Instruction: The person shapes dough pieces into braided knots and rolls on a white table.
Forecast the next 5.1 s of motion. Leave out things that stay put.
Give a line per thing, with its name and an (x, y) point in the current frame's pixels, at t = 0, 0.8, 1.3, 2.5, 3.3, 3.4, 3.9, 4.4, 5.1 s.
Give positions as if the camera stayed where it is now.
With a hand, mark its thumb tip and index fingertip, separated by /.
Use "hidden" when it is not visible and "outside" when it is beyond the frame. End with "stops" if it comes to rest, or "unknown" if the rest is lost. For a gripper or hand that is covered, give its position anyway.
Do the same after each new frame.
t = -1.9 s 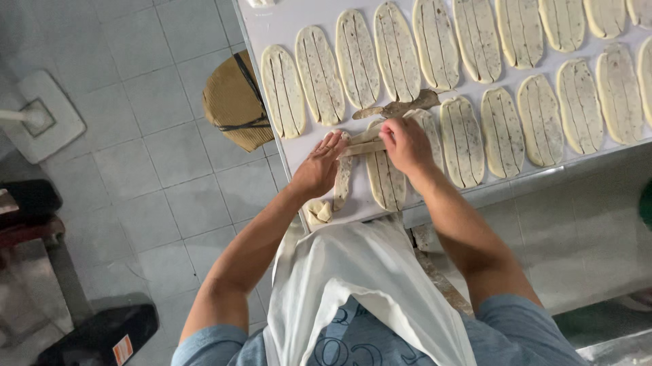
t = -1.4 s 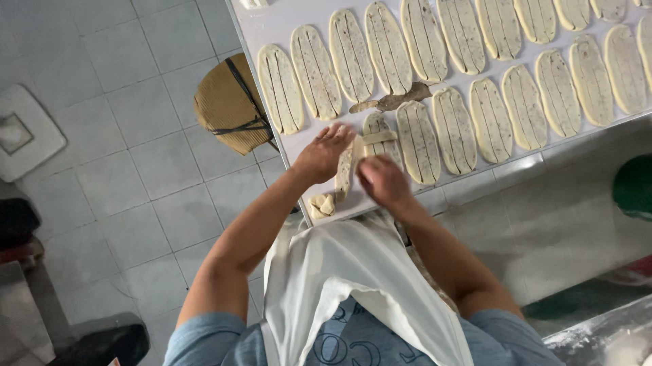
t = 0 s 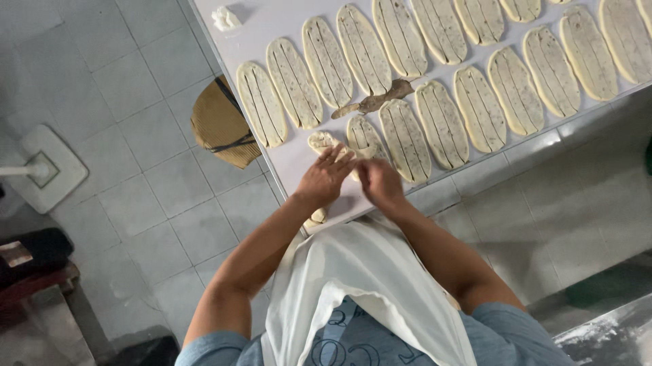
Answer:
dough piece with slit strands: (330, 148) (312, 156) (299, 158) (311, 178) (293, 154) (306, 153) (309, 173) (281, 181) (267, 193)
dough piece with slit strands: (366, 142) (366, 142) (366, 142) (366, 142) (366, 142) (366, 142) (366, 142) (366, 142) (274, 139)
left hand: (341, 171)/(355, 156) (335, 185)/(333, 174) (317, 170)/(312, 168) (324, 196)/(322, 188) (269, 154)/(266, 151) (262, 164)/(260, 160) (279, 190)/(281, 188) (278, 181)/(265, 175) (314, 159)/(317, 156)
right hand: (356, 170)/(357, 165) (347, 177)/(342, 170) (321, 160)/(319, 151) (278, 161)/(278, 141) (306, 156)/(302, 142) (312, 143)/(324, 131) (315, 171)/(324, 161) (325, 168)/(334, 163) (365, 111)/(364, 112)

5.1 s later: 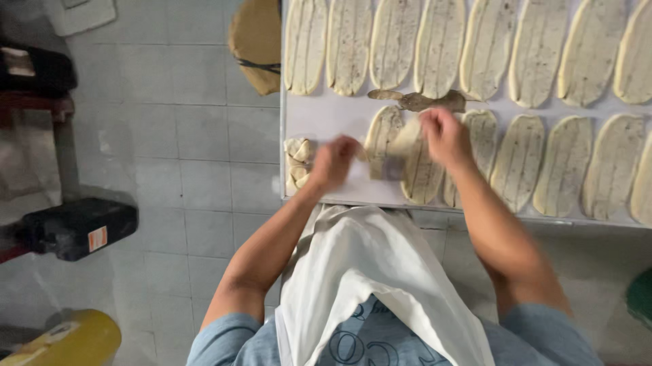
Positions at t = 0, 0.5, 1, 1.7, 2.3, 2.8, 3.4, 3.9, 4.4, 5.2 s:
dough piece with slit strands: (385, 142) (382, 141) (401, 134) (404, 131) (398, 165) (417, 161) (433, 171) (439, 186) (433, 172) (409, 158)
left hand: (354, 149)/(357, 146) (364, 151)/(374, 139) (374, 204)/(373, 179) (325, 146)/(326, 136) (370, 147)/(380, 139) (389, 152)/(395, 121) (376, 150)/(403, 137) (383, 167)/(408, 154) (393, 183)/(409, 173) (400, 185)/(400, 178)
right hand: (427, 119)/(425, 119) (389, 156)/(386, 164) (433, 78)/(458, 76) (380, 178)/(382, 166) (426, 159)/(429, 154) (425, 135)/(431, 134) (390, 183)/(390, 178) (419, 178)/(426, 170) (415, 175)/(418, 173) (407, 192)/(408, 176)

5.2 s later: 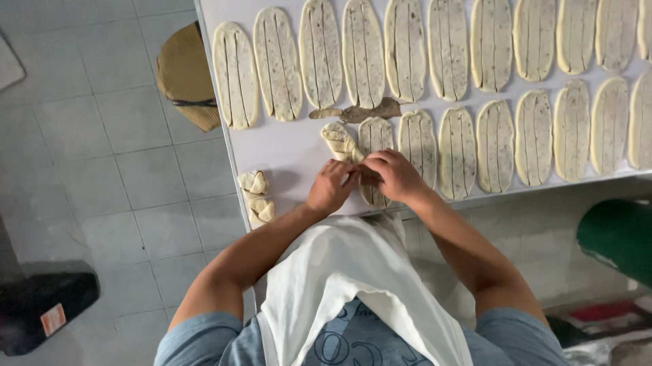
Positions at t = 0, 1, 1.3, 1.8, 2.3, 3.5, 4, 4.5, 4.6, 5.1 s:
dough piece with slit strands: (342, 143) (272, 123) (277, 151) (274, 154) (277, 133) (223, 147) (223, 140) stops
dough piece with slit strands: (375, 148) (375, 148) (375, 148) (375, 148) (375, 148) (375, 148) (347, 154) (340, 144) (347, 146) (353, 124)
left hand: (355, 176)/(355, 169) (297, 125)/(284, 121) (307, 148)/(298, 138) (317, 181)/(320, 168) (307, 133)/(309, 126) (250, 150)/(237, 143) (337, 186)/(340, 184) (331, 190)/(327, 183) (335, 173)/(335, 157) (338, 152)/(343, 137)
right hand: (364, 182)/(362, 166) (310, 125)/(316, 117) (318, 151)/(326, 149) (285, 136)/(288, 111) (315, 138)/(310, 120) (311, 151)/(318, 140) (373, 178)/(370, 171) (355, 146)/(357, 157) (351, 155)/(346, 160) (387, 90)/(410, 77)

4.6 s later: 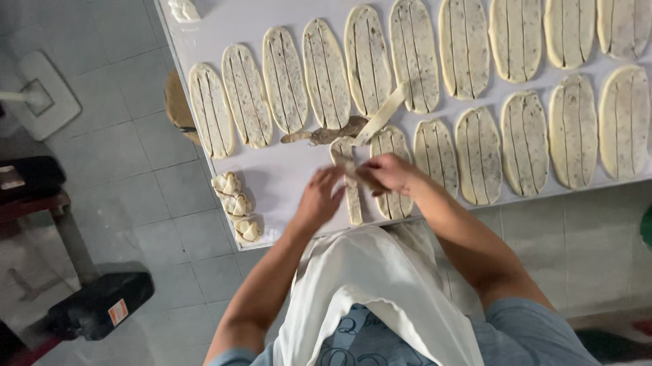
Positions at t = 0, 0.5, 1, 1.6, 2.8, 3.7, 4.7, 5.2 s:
dough piece with slit strands: (349, 163) (352, 130) (351, 130) (355, 152) (375, 149) (373, 154) (381, 163) (293, 170)
left hand: (343, 187)/(342, 172) (346, 165)/(348, 150) (354, 204)/(358, 192) (315, 155)/(317, 156) (364, 151)/(377, 131) (352, 160)/(366, 140) (376, 196)/(384, 189) (336, 186)/(332, 177)
right hand: (358, 167)/(354, 172) (388, 98)/(410, 82) (374, 141)/(376, 129) (340, 205)/(344, 175) (365, 192)/(360, 177) (387, 160)/(388, 150) (384, 178)/(380, 170) (348, 186)/(341, 174)

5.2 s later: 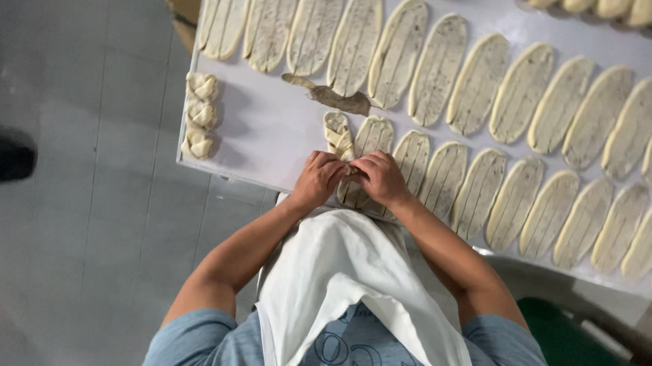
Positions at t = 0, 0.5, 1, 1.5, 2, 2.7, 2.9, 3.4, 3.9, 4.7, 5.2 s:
dough piece with slit strands: (339, 140) (292, 121) (277, 125) (278, 145) (257, 153) (288, 138) (325, 139) (260, 160) (271, 168) stops
left hand: (343, 172)/(343, 162) (316, 141)/(297, 135) (319, 139)/(311, 128) (306, 140)/(298, 136) (303, 176)/(302, 165) (287, 134)/(285, 124) (271, 153)/(270, 143) (266, 181)/(265, 169) (307, 190)/(308, 172) (378, 174)/(377, 159) (372, 149)/(380, 138)
right hand: (353, 177)/(352, 163) (321, 142)/(335, 131) (326, 131)/(333, 124) (321, 141)/(322, 145) (266, 129)/(271, 106) (323, 153)/(325, 134) (344, 141)/(359, 132) (283, 160)/(301, 157) (399, 200)/(403, 189) (409, 137)/(398, 144) (427, 139)/(445, 139)

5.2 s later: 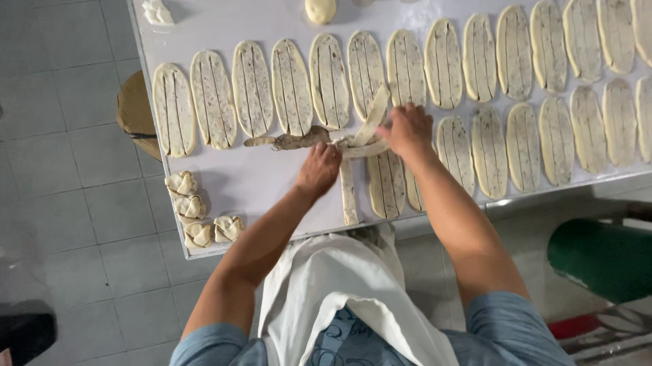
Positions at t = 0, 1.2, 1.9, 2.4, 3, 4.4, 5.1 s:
dough piece with slit strands: (349, 151) (367, 160) (376, 172) (386, 176) (365, 194) (304, 154) (284, 148)
left hand: (333, 162)/(336, 149) (335, 162)/(346, 150) (352, 173)/(370, 157) (348, 182)/(366, 168) (347, 204)/(365, 191) (316, 165)/(299, 165) (299, 148)/(286, 146)
right hand: (376, 130)/(394, 122) (392, 156)/(394, 152) (365, 208)/(364, 191) (403, 172)/(412, 170) (362, 232)/(359, 220) (320, 159)/(332, 150) (307, 145)/(319, 142)

